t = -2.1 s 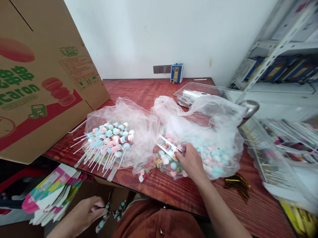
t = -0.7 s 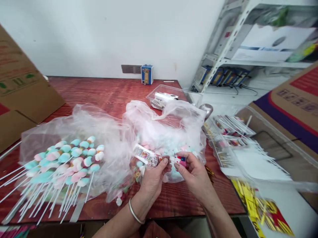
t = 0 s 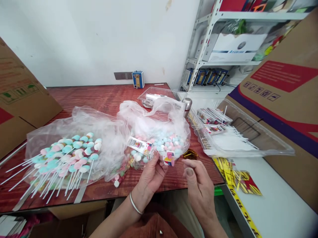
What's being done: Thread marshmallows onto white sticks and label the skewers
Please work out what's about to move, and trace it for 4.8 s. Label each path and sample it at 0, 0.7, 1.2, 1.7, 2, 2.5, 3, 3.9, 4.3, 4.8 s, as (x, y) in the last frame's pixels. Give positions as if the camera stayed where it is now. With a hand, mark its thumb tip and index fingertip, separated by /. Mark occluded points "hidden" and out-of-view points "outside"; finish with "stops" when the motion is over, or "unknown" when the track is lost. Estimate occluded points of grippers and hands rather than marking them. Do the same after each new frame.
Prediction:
printed clear candy wrapper: (161, 157) (129, 195) outside (56, 198) (115, 173) (147, 167) (152, 164) (162, 162) (163, 162) (168, 162)
blue and white marshmallow skewer: hidden hidden hidden (95, 145) (127, 160) (182, 185) (183, 187) (173, 173) (170, 171) (171, 168)
left hand: (158, 151)/(158, 151) (129, 189)/(129, 192) outside/(15, 237) (52, 193)/(61, 193) (112, 169)/(115, 169) (151, 165)/(149, 167) (156, 164)/(154, 165) (163, 151)/(164, 152) (164, 151)/(166, 153) (166, 152)/(170, 155)
right hand: (187, 168)/(182, 163) (149, 197)/(145, 199) (61, 153)/(59, 156) (106, 163)/(106, 168) unknown

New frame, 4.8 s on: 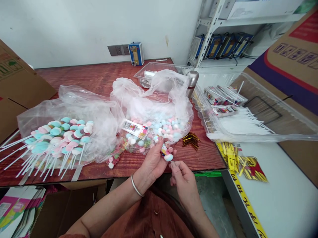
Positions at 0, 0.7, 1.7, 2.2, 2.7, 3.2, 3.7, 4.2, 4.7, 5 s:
printed clear candy wrapper: (163, 147) (166, 150) (173, 142) (168, 148) (161, 139) (159, 140) (167, 147) (157, 147) (162, 152) (178, 155)
blue and white marshmallow skewer: (166, 152) (167, 153) (175, 147) (169, 153) (161, 142) (157, 141) (165, 147) (156, 147) (161, 153) (176, 154)
gold twist tie: hidden hidden hidden hidden hidden (179, 144) (184, 146) (182, 154) (183, 155) (167, 151)
left hand: (162, 135)/(167, 139) (166, 139)/(172, 143) (178, 157)/(185, 157) (174, 164)/(179, 165) (161, 148)/(162, 145) (149, 146)/(154, 147) (148, 149)/(157, 148) (139, 150)/(147, 148) (144, 153)/(152, 153) (160, 155)/(165, 156)
right hand: (173, 163)/(170, 173) (172, 160)/(169, 173) (179, 160)/(177, 170) (174, 166)/(170, 176) (177, 151)/(179, 153) (181, 148)/(179, 152) (179, 152)/(180, 159) (187, 159)/(182, 158) (187, 156)/(185, 160) (170, 159)/(169, 165)

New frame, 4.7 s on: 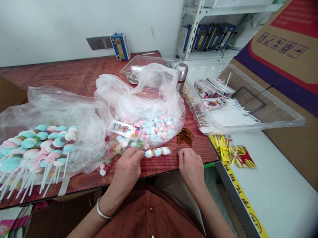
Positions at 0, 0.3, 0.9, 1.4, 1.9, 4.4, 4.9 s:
printed clear candy wrapper: (157, 152) (173, 153) (170, 139) (171, 139) (172, 139) hidden hidden
blue and white marshmallow skewer: (156, 153) (171, 153) (168, 141) (170, 141) (170, 142) hidden hidden
gold twist tie: (179, 152) (162, 151) (162, 154) (162, 153) (165, 154) hidden hidden
left hand: (138, 156)/(146, 154) (155, 156)/(160, 156) (163, 149)/(162, 153) (159, 153)/(163, 154) (166, 153)/(168, 142) unknown
right hand: (183, 153)/(181, 156) (165, 159)/(165, 165) (164, 153)/(165, 155) (166, 155)/(164, 161) (167, 154)/(167, 160) (165, 152)/(164, 151) (137, 128)/(138, 126)

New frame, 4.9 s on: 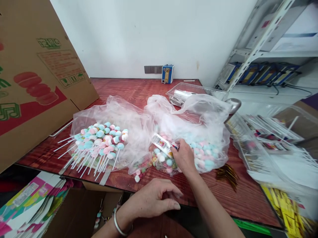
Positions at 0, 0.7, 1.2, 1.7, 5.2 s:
printed clear candy wrapper: (164, 144) (186, 153) (188, 169) (190, 169) (192, 174)
left hand: (181, 208)/(184, 200) (184, 151)/(184, 149) (191, 161)/(186, 159) (187, 160)/(183, 161) (195, 167)/(190, 164)
right hand: (174, 146)/(175, 144) (198, 156)/(197, 152) (206, 173)/(211, 189) (214, 185)/(207, 177) outside

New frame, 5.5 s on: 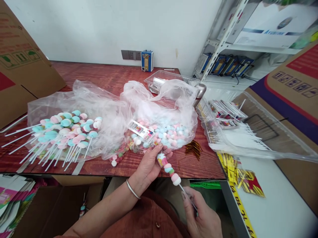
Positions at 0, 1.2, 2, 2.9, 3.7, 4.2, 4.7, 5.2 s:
printed clear candy wrapper: (157, 153) (158, 152) (163, 155) (160, 152) (159, 153) (162, 155) (163, 155) (164, 153)
pink and white marshmallow skewer: (169, 169) (163, 164) (166, 160) (162, 157) (163, 158) (164, 159) stops
left hand: (163, 143)/(161, 144) (162, 141)/(162, 144) (165, 144)/(169, 149) (161, 140)/(161, 141) (156, 137)/(159, 141) (159, 140)/(165, 147) (162, 141)/(167, 144) (165, 143)/(168, 149)
right hand: (184, 197)/(180, 191) (171, 186)/(169, 184) (172, 179)/(171, 173) (173, 176)/(170, 174) (172, 175)/(171, 181) (173, 175)/(169, 178) (175, 170)/(167, 179) (172, 174)/(169, 178)

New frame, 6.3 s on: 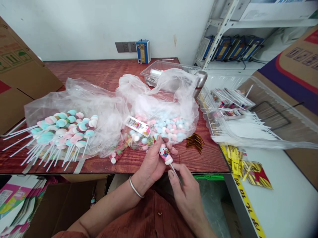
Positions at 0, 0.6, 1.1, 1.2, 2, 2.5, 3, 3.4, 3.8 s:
printed clear candy wrapper: (163, 151) (166, 153) (159, 148) (160, 148) (164, 146) (170, 143) (172, 148) (168, 143) (166, 144)
pink and white marshmallow skewer: (165, 155) (168, 158) (162, 152) (163, 152) (166, 148) (171, 147) (174, 151) (169, 147) (167, 148)
left hand: (161, 135)/(167, 140) (168, 141)/(172, 145) (158, 135)/(160, 137) (159, 135)/(161, 138) (177, 153)/(184, 150) (177, 157)/(183, 159) (176, 158)/(182, 159) (176, 158)/(177, 156) (171, 162)/(174, 164)
right hand: (173, 172)/(169, 169) (174, 158)/(174, 165) (174, 171)/(173, 166) (177, 173)/(174, 169) (179, 162)/(175, 165) (179, 161)/(179, 171) (177, 163)/(176, 170) (174, 163)/(172, 170) (172, 167)/(169, 179)

